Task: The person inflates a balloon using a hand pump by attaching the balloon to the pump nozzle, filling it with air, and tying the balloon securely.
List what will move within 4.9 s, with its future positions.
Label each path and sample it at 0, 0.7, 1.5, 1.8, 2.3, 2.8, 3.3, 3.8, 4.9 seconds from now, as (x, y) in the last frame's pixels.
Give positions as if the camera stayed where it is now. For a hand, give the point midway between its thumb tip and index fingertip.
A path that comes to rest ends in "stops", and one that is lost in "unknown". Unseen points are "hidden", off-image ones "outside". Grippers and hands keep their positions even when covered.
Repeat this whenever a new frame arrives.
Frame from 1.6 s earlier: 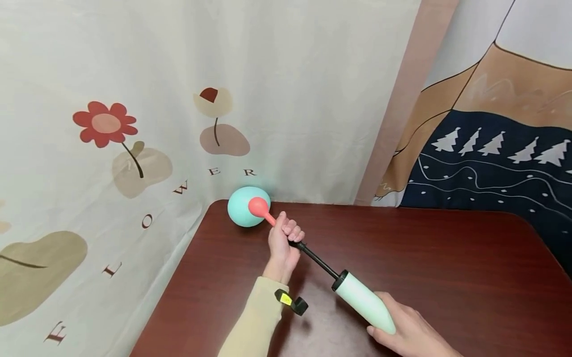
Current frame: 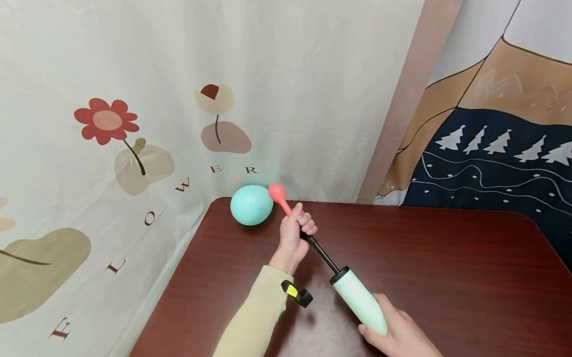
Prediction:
red balloon: (277, 192) (283, 209) (270, 191) (279, 194) (289, 197) (274, 187) (283, 192) (296, 192) (306, 202)
mint green hand pump: (352, 293) (341, 279) (351, 293) (342, 284) (340, 278) (355, 296) (345, 289) (342, 275) (340, 273)
left hand: (291, 211) (301, 222) (295, 215) (302, 222) (308, 224) (297, 206) (300, 214) (314, 215) (314, 213)
right hand: (354, 313) (340, 296) (354, 311) (342, 300) (337, 293) (357, 316) (345, 304) (337, 289) (335, 285)

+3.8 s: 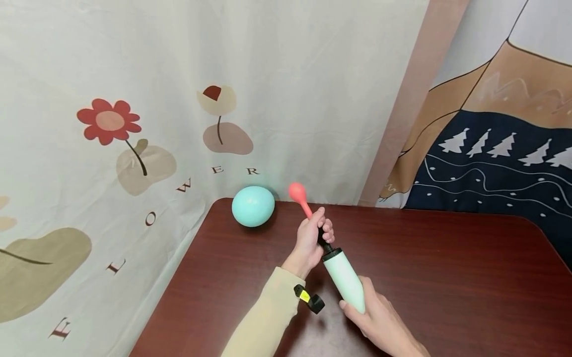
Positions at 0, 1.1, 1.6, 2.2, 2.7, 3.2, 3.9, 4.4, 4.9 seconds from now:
red balloon: (298, 193) (307, 204) (280, 172) (306, 181) (260, 175) (275, 187) (261, 182) (273, 183) (291, 186)
mint green hand pump: (343, 278) (341, 276) (345, 289) (343, 271) (339, 289) (337, 283) (331, 280) (341, 296) (335, 272)
left hand: (315, 217) (315, 215) (291, 201) (315, 211) (275, 200) (290, 214) (274, 206) (287, 210) (304, 216)
right hand: (338, 292) (336, 288) (344, 306) (336, 283) (341, 306) (334, 299) (331, 298) (340, 312) (329, 286)

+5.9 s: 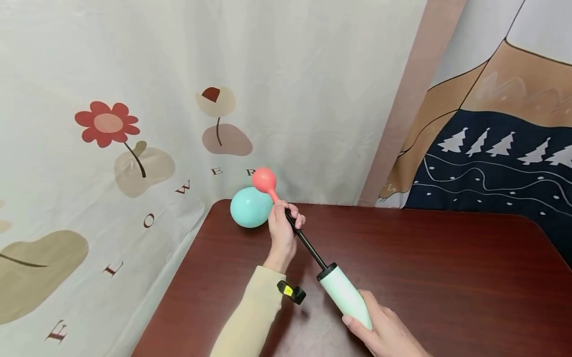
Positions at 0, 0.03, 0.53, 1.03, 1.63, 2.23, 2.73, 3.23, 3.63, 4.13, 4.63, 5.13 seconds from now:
red balloon: (265, 180) (265, 180) (287, 188) (260, 184) (290, 187) (248, 177) (297, 177) (265, 175) (276, 180) (287, 189) (259, 183) (279, 185)
mint green hand pump: (340, 291) (340, 289) (334, 273) (344, 299) (338, 278) (352, 288) (343, 268) (342, 286) (347, 294) (336, 277) (343, 292) (349, 296)
left hand: (279, 206) (281, 207) (300, 217) (278, 209) (304, 218) (271, 203) (315, 214) (282, 204) (291, 209) (304, 223) (276, 210) (298, 217)
right hand: (340, 306) (339, 304) (329, 286) (346, 315) (332, 289) (358, 312) (339, 285) (345, 311) (347, 317) (332, 296) (346, 315) (349, 318)

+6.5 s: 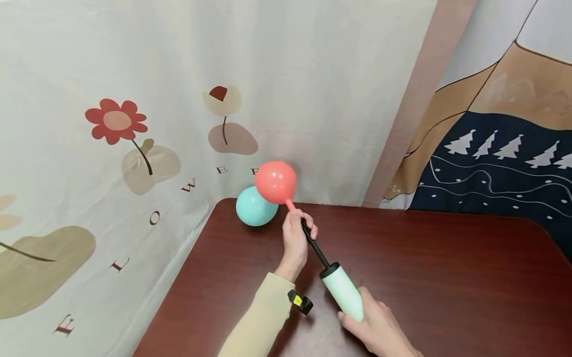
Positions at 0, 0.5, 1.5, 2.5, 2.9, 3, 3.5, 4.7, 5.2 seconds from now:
red balloon: (276, 182) (287, 189) (295, 183) (279, 176) (303, 178) (298, 180) (261, 173) (262, 171) (290, 185)
mint green hand pump: (341, 288) (337, 277) (344, 279) (348, 291) (345, 272) (343, 272) (351, 296) (351, 294) (344, 282)
left hand: (295, 215) (303, 221) (312, 222) (298, 209) (316, 217) (313, 216) (278, 202) (280, 201) (306, 222)
right hand: (338, 308) (334, 297) (339, 299) (347, 310) (338, 290) (337, 290) (353, 318) (351, 313) (339, 298)

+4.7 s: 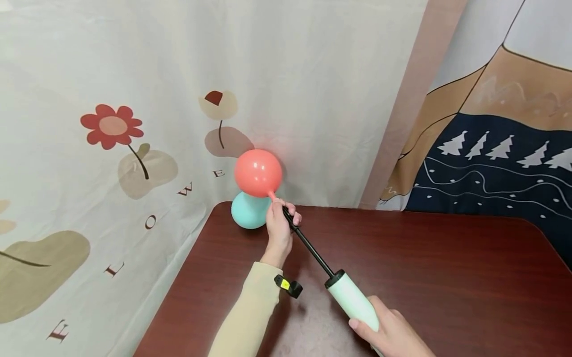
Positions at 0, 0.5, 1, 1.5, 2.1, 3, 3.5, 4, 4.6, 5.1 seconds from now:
red balloon: (258, 174) (286, 188) (280, 183) (278, 179) (288, 184) (286, 194) (283, 194) (279, 180) (273, 177) (306, 205)
mint green hand pump: (347, 296) (340, 284) (340, 282) (349, 296) (339, 279) (339, 292) (336, 282) (345, 293) (371, 287) (431, 279)
left hand: (276, 204) (302, 224) (296, 216) (295, 216) (303, 221) (303, 232) (300, 226) (284, 211) (285, 213) (303, 242)
right hand: (347, 314) (335, 300) (337, 298) (349, 313) (336, 295) (337, 307) (331, 296) (343, 306) (372, 303) (435, 293)

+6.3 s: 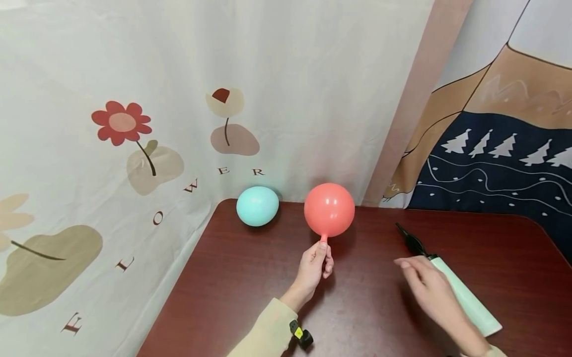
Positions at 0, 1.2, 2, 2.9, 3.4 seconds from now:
red balloon: (329, 209) (343, 217) (341, 208) (320, 231) (314, 239)
left hand: (321, 251) (334, 265) (342, 275) (348, 256) (340, 250)
right hand: (392, 262) (325, 253) (333, 247) (346, 259) (342, 261)

